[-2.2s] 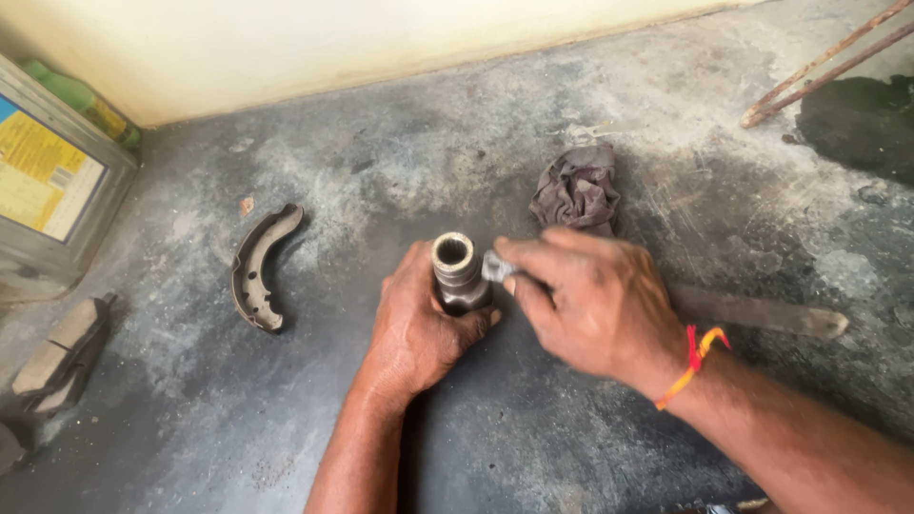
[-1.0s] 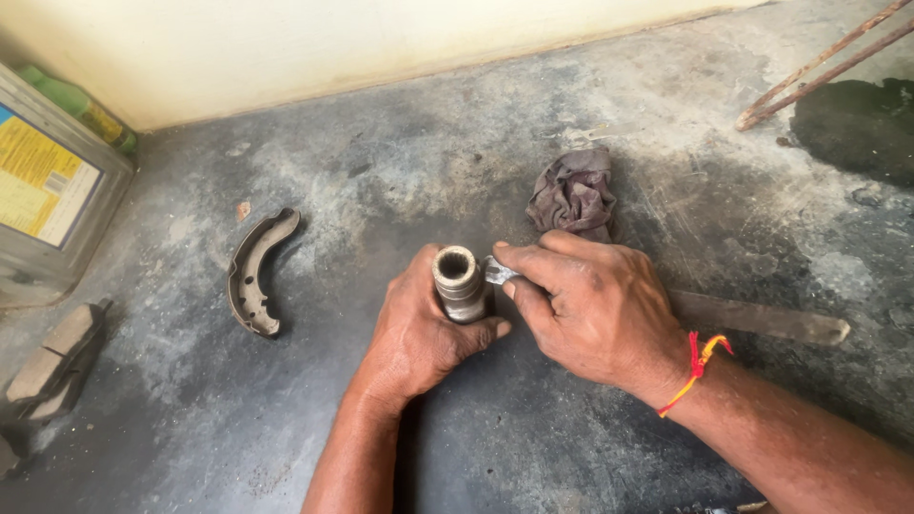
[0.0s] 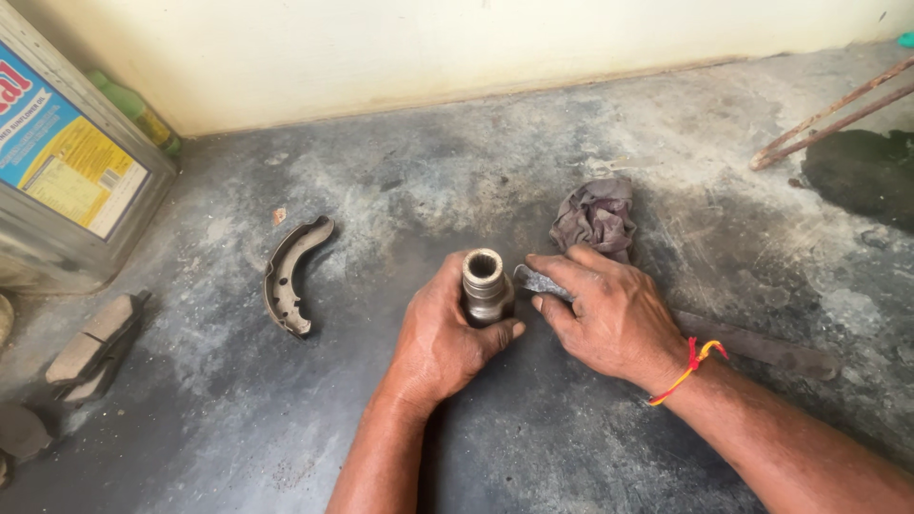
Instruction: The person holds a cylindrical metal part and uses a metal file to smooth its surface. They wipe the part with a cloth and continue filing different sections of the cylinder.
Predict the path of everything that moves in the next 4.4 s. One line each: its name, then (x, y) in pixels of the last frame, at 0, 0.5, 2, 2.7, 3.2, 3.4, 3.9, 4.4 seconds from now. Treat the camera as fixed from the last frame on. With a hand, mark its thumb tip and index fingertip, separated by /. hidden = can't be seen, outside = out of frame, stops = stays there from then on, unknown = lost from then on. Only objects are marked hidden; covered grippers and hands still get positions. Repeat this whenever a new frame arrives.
cylindrical steel part: (486, 287) (394, 249) (503, 300) (511, 292) (518, 286) (525, 277) (584, 308) (540, 285)
long flat metal file: (677, 327) (715, 320) (767, 305) stops
purple-grey cloth rag: (594, 218) (594, 218) (592, 249) (524, 321) (559, 318) (570, 306) (626, 375) (596, 313)
left hand: (522, 331)/(492, 271) (422, 249)/(397, 223) (512, 305)/(500, 269) (475, 260)/(507, 269) (531, 252)/(518, 260) (543, 238)/(520, 256) (635, 291)/(596, 269) (559, 250)/(526, 269)
right hand: (538, 302)/(533, 259) (577, 269)/(573, 234) (605, 223)/(587, 182) (541, 348)/(513, 277) (535, 300)/(566, 271) (553, 276)/(577, 256) (577, 375)/(576, 291) (575, 281)/(593, 266)

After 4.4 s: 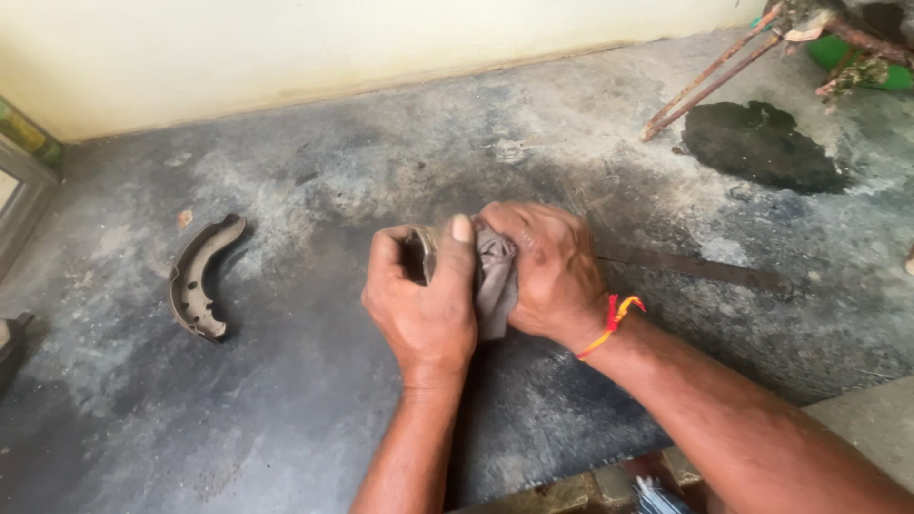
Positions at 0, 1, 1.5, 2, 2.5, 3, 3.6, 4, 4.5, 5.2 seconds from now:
cylindrical steel part: (446, 257) (445, 261) (446, 236) (437, 238) (398, 260) (399, 248) (424, 244) (426, 260) (449, 235) (440, 253)
purple-grey cloth rag: (494, 276) (505, 338) (500, 284) (490, 283) (526, 326) (543, 230) (488, 294) (487, 329) (497, 300) (514, 271)
left hand: (458, 221)/(433, 245) (476, 308)/(489, 242) (489, 244)/(461, 201) (477, 231)/(449, 199) (373, 253)/(412, 219) (381, 229)/(401, 201) (461, 242)/(452, 208) (429, 244)/(460, 217) (501, 258)/(475, 226) (439, 301)/(434, 243)
right hand: (476, 249)/(491, 234) (452, 336)/(444, 294) (474, 275)/(468, 231) (475, 258)/(467, 224) (476, 343)/(435, 316) (526, 263)/(479, 224) (450, 324)/(452, 246) (463, 340)/(435, 268) (462, 317)/(441, 273) (450, 285)/(433, 203)

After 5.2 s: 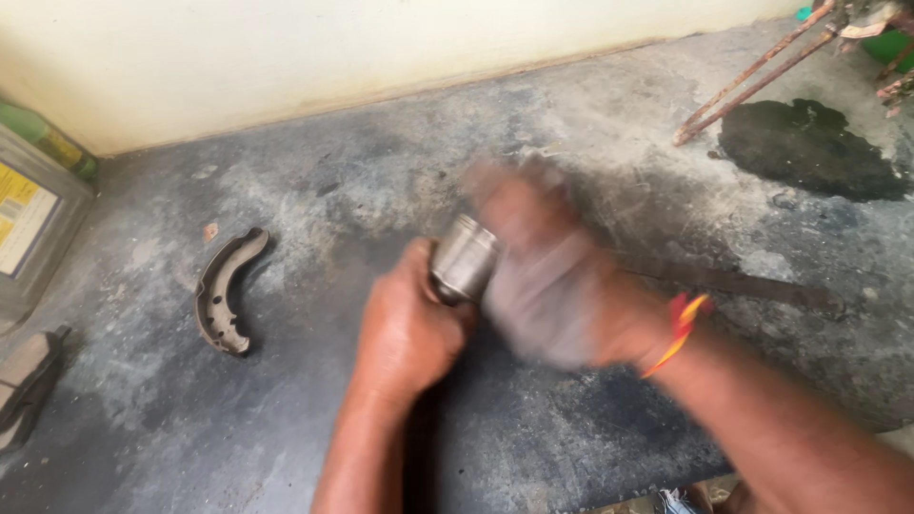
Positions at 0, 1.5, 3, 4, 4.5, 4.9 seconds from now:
cylindrical steel part: (460, 267) (421, 244) (436, 249) (569, 303) (501, 304) (449, 305)
purple-grey cloth rag: (540, 293) (551, 212) (515, 279) (555, 190) (450, 291) (454, 268)
left hand: (460, 317)/(453, 256) (467, 260)/(413, 222) (484, 273)/(436, 220) (588, 344)/(558, 255) (460, 321)/(455, 276) (477, 304)/(482, 256)
right hand: (471, 306)/(452, 219) (634, 120)/(522, 131) (528, 235)/(510, 214) (595, 160)/(547, 159) (456, 327)/(457, 269) (455, 318)/(468, 251)

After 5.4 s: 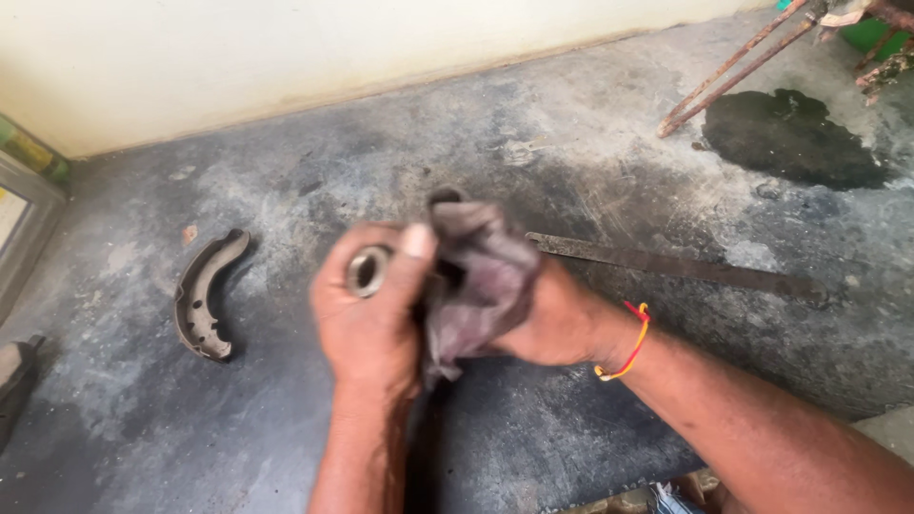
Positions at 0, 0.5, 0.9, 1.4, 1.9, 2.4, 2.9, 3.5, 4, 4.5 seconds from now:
cylindrical steel part: (407, 273) (228, 310) (252, 357) (235, 327) (238, 332) (254, 332) (359, 301) (428, 298) (423, 297) (430, 304)
purple-grey cloth rag: (477, 283) (505, 225) outside (384, 307) (595, 489) (394, 379) (428, 266) (481, 295) (485, 314) (484, 312)
left hand: (425, 237)/(412, 251) (185, 268)/(183, 292) (269, 305)/(265, 336) (206, 277)/(206, 299) (202, 271)/(203, 289) (226, 272)/(224, 291) (300, 244)/(310, 260) (404, 254)/(414, 265) (403, 248)/(403, 253) (422, 257)/(443, 277)
right hand: (445, 354)/(419, 246) (497, 255)/(481, 259) (366, 423)/(367, 420) (446, 306)/(381, 281) (588, 476)/(568, 473) (402, 433)/(366, 418) (409, 252)/(388, 205) (495, 273)/(469, 255) (478, 305)/(451, 266) (465, 318)/(468, 265)

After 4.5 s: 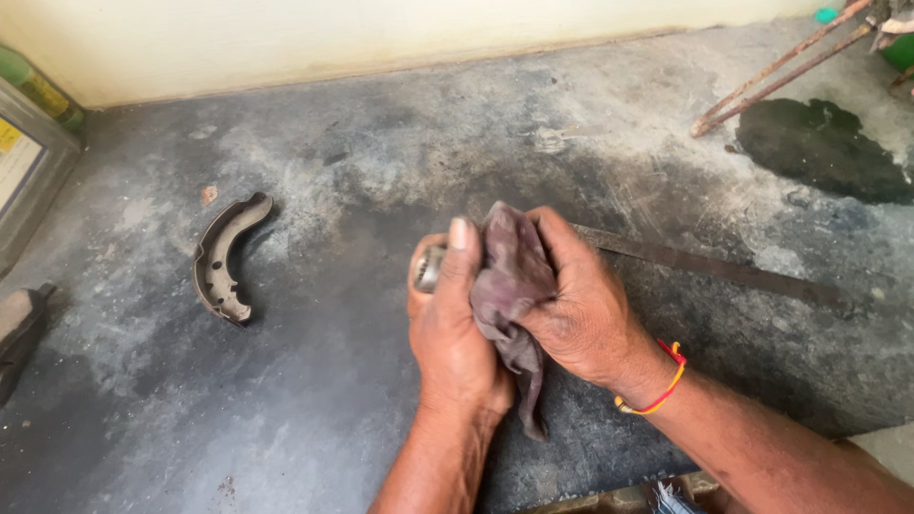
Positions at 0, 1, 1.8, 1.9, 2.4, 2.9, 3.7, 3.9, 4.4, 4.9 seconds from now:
cylindrical steel part: (460, 280) (459, 265) (454, 278) (453, 277) (489, 275) (468, 270) (461, 279) (464, 275) (464, 266) (450, 266)
purple-grey cloth rag: (511, 293) (517, 298) (540, 282) (573, 251) (528, 299) (520, 291) (556, 265) (535, 276) (518, 285) (495, 305)
left hand: (456, 230)/(472, 254) (471, 225)/(470, 242) (378, 209)/(428, 236) (375, 210)/(422, 235) (485, 220)/(514, 244) (459, 209)/(478, 259) (383, 210)/(440, 232) (393, 206)/(443, 235) (407, 203)/(452, 209) (387, 195)/(440, 213)
right hand: (491, 298)/(497, 244) (497, 297)/(502, 262) (550, 268)/(530, 247) (581, 204)/(555, 189) (509, 264)/(485, 244) (522, 246)/(486, 240) (571, 204)/(538, 186) (531, 239)/(508, 248) (524, 264)/(499, 228) (494, 307)/(467, 259)

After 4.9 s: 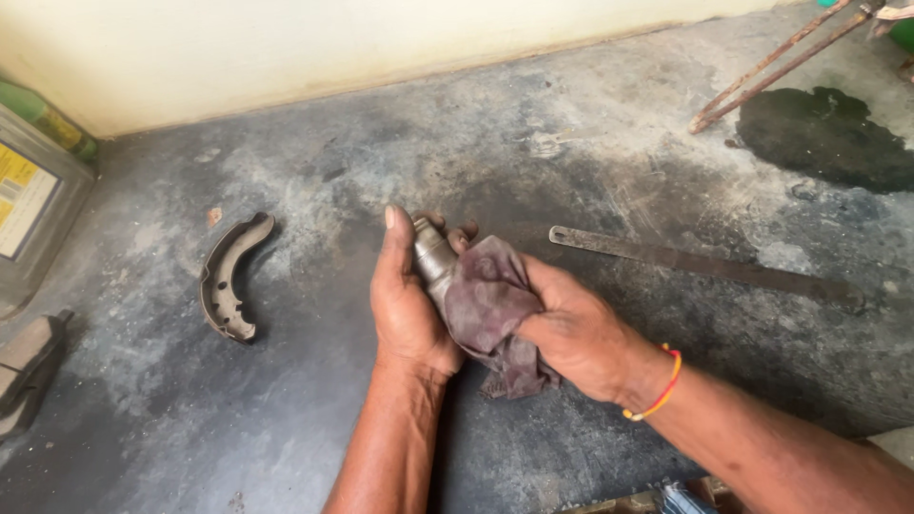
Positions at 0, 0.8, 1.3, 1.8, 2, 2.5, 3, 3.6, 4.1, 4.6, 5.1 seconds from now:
cylindrical steel part: (448, 274) (486, 289) (462, 271) (480, 281) (480, 280) (458, 268) (465, 272) (470, 268) (467, 268) (465, 280) (468, 287)
long flat metal file: (703, 264) (703, 264) (703, 264) (703, 264) (703, 264) (703, 264) (706, 267) (727, 306) (836, 280) (614, 139) (582, 150)
purple-grey cloth rag: (494, 311) (513, 290) (563, 256) (511, 281) (507, 275) (607, 176) (583, 188) stops
left hand: (385, 207)/(437, 223) (433, 209)/(471, 224) (387, 227)/(446, 221) (419, 223)/(484, 232) (412, 219)/(477, 225) (394, 209)/(451, 207) (404, 211)/(455, 210) (410, 208)/(459, 203) (405, 207)/(455, 204) (409, 209)/(457, 212) (420, 206)/(466, 227)
right hand: (492, 313)/(466, 267) (497, 267)/(479, 246) (591, 195)/(543, 211) (507, 272)/(500, 214) (496, 260)/(491, 214) (600, 172)/(643, 69) (630, 263)/(651, 236) (658, 271)/(639, 261) (715, 214)/(683, 180) (563, 245)/(554, 246) (535, 275)/(533, 268)

